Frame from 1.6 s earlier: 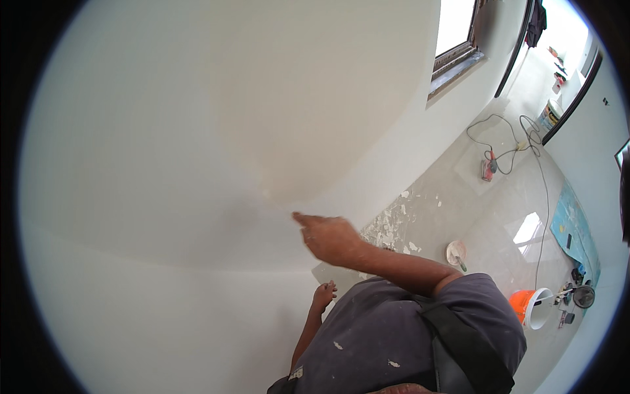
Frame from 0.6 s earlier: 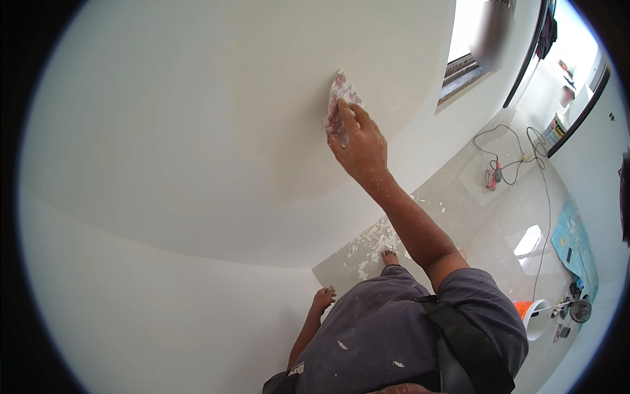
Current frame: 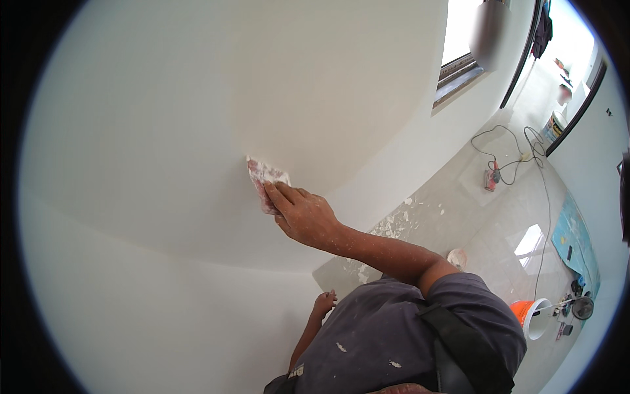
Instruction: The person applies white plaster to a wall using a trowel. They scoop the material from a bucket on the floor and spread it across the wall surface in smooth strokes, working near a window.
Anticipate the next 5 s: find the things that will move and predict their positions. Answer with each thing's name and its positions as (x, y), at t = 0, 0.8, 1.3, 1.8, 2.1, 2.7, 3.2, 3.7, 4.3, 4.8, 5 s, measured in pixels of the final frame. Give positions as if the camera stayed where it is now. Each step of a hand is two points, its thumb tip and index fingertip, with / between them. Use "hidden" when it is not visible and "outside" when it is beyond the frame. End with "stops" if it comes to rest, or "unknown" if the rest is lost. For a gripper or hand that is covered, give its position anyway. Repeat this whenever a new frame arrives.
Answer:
wide red plaster scraper: (267, 181) (401, 10) (308, 92) (244, 169) (326, 145) (420, 26) (327, 107) (293, 132) (440, 72) (386, 57) (348, 83)
left hand: (334, 289)/(335, 295) (333, 293)/(333, 299) (331, 296)/(331, 301) (331, 297)/(331, 303) (331, 292)/(332, 299) (331, 286)/(331, 292) (332, 293)/(331, 299) (331, 298)/(332, 305) (335, 299)/(335, 306) (332, 301)/(333, 308) (332, 306)/(331, 313)
right hand: (281, 214)/(273, 181) (399, 30)/(403, 13) (304, 128)/(306, 94) (257, 205)/(243, 173) (336, 157)/(325, 146) (418, 42)/(422, 27) (324, 140)/(326, 106) (290, 168)/(290, 130) (444, 92)/(444, 78) (379, 90)/(388, 58) (340, 123)/(349, 80)

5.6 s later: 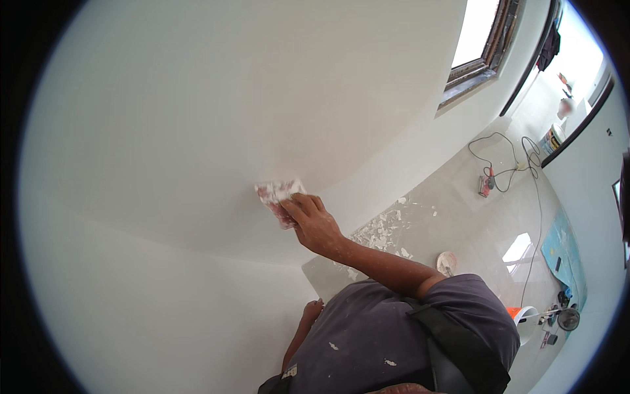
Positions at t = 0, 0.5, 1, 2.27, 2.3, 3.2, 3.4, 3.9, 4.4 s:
wide red plaster scraper: (280, 199) (433, 140) (406, 143) (406, 155) (405, 155) (403, 149) (409, 141) (434, 154) (407, 144)
left hand: (321, 299)/(321, 304) (328, 277)/(327, 283) (323, 288)/(320, 291) (322, 286)/(319, 291) (322, 286)/(319, 290) (325, 276)/(322, 280) (325, 275)/(322, 281) (324, 277)/(321, 283) (326, 269)/(324, 275)
right hand: (296, 223)/(286, 199) (426, 156)/(423, 156) (400, 153)/(410, 138) (411, 157)/(408, 154) (410, 157)/(408, 154) (407, 151)/(405, 146) (413, 145)/(410, 137) (436, 161)/(435, 156) (412, 157)/(410, 148)

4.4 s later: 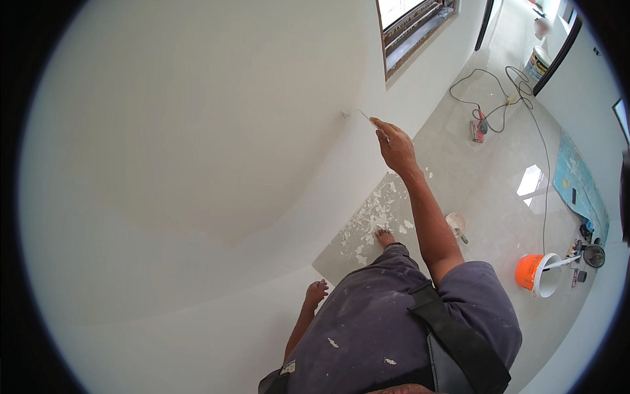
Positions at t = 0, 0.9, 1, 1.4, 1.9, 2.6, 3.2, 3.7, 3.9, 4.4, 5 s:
wide red plaster scraper: (370, 120) (361, 121) (359, 143) (376, 168) (364, 106) (354, 111) (344, 101) (353, 212) (398, 232) (424, 240) (430, 214)
left hand: (325, 279)/(326, 285) (326, 284)/(326, 288) (326, 284)/(326, 289) (327, 288)/(325, 291) (326, 283)/(327, 288) (325, 283)/(327, 288) (331, 277)/(331, 280) (345, 276)/(344, 278) (369, 267)/(370, 270) (422, 252)/(421, 252) (432, 221)/(431, 224)
right hand: (381, 135)/(375, 123) (376, 134)/(365, 127) (375, 140)/(363, 135) (383, 170)/(377, 166) (363, 125)/(369, 109) (356, 134)/(356, 115) (345, 132)/(344, 107) (362, 224)/(355, 213) (399, 238)/(399, 233) (440, 254)/(439, 251) (457, 244)/(465, 240)

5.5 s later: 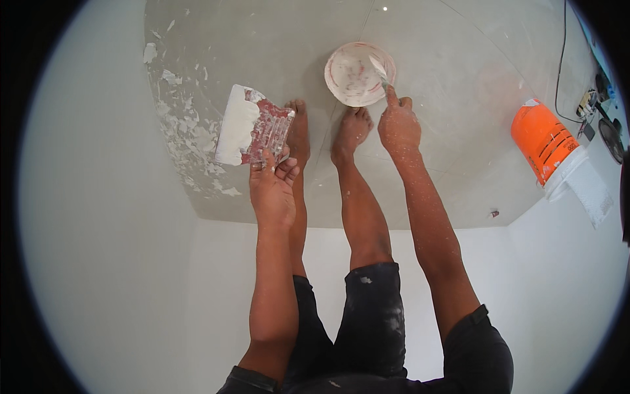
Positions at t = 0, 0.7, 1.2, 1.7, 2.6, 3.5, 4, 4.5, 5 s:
wide red plaster scraper: (254, 127) (249, 145) (247, 147) (244, 152) (240, 163) (291, 196) (294, 202) (278, 192) outside
green-handled putty knife: (385, 79) (358, 120) (354, 116) (348, 132) (322, 140) (359, 169) (374, 141) (331, 92) (414, 290)
small plaster-coated bowl: (360, 74) (355, 87) (357, 89) (361, 93) (322, 101) (328, 94) stops
left hand: (264, 153)/(270, 146) (261, 168)/(266, 158) (259, 175)/(264, 164) (257, 178)/(262, 166) (254, 189)/(256, 177) (271, 202)/(272, 186) (270, 211)/(272, 195) (264, 221)/(259, 197) outside
right hand: (385, 115)/(390, 90) (366, 147)/(363, 123) (339, 145)/(350, 128) (343, 150)/(352, 135) (328, 149)/(325, 149) (379, 186)/(373, 169) (390, 165)/(388, 151) (356, 134)/(361, 111) outside

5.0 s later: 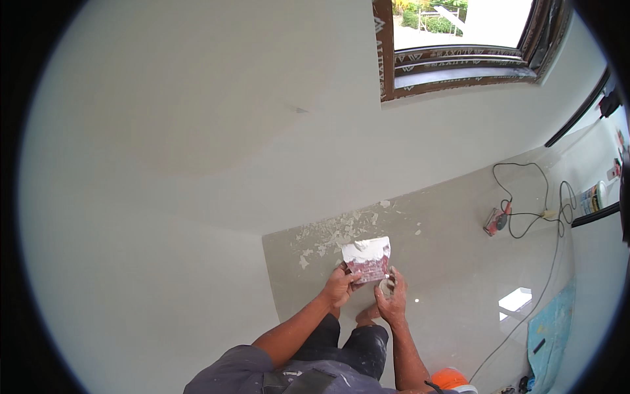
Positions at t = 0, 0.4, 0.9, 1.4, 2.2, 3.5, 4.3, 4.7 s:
wide red plaster scraper: (367, 260) (331, 296) (303, 365) outside (250, 194) (217, 185) (251, 159) (271, 151)
green-handled putty knife: (379, 322) (357, 389) hidden hidden hidden hidden hidden hidden
left hand: (357, 275)/(356, 261) (342, 326)/(338, 296) (308, 369)/(308, 362) (294, 368)/(295, 368) (277, 342)/(281, 341) (273, 309)/(276, 311) (270, 307)/(273, 306) (265, 306)/(270, 308)
right hand: (376, 291)/(390, 273) (363, 314)/(358, 310) (348, 381)/(332, 378) outside (322, 262)/(281, 220) (240, 190)/(223, 177) (258, 164)/(262, 153) (281, 155)/(280, 145)

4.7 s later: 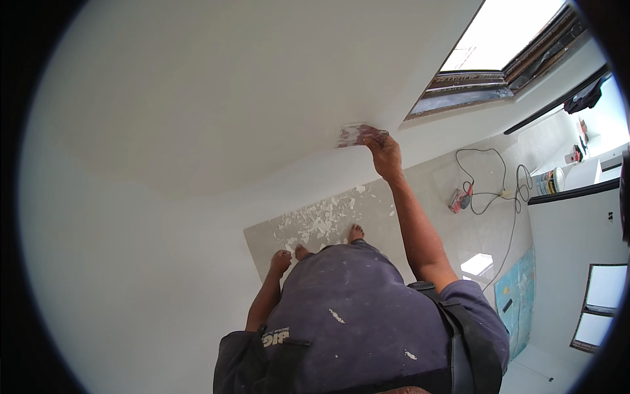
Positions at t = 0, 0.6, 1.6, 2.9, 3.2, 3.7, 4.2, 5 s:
wide red plaster scraper: (357, 136) (341, 164) (362, 139) (328, 162) (332, 137) (364, 108) (314, 159) (360, 94)
right hand: (367, 140)/(364, 134) (358, 166)/(351, 158) (368, 147)/(367, 136) (343, 161)/(339, 155) (348, 139)/(344, 132) (382, 113)/(382, 108) (332, 158)/(322, 153) (379, 104)/(380, 97)

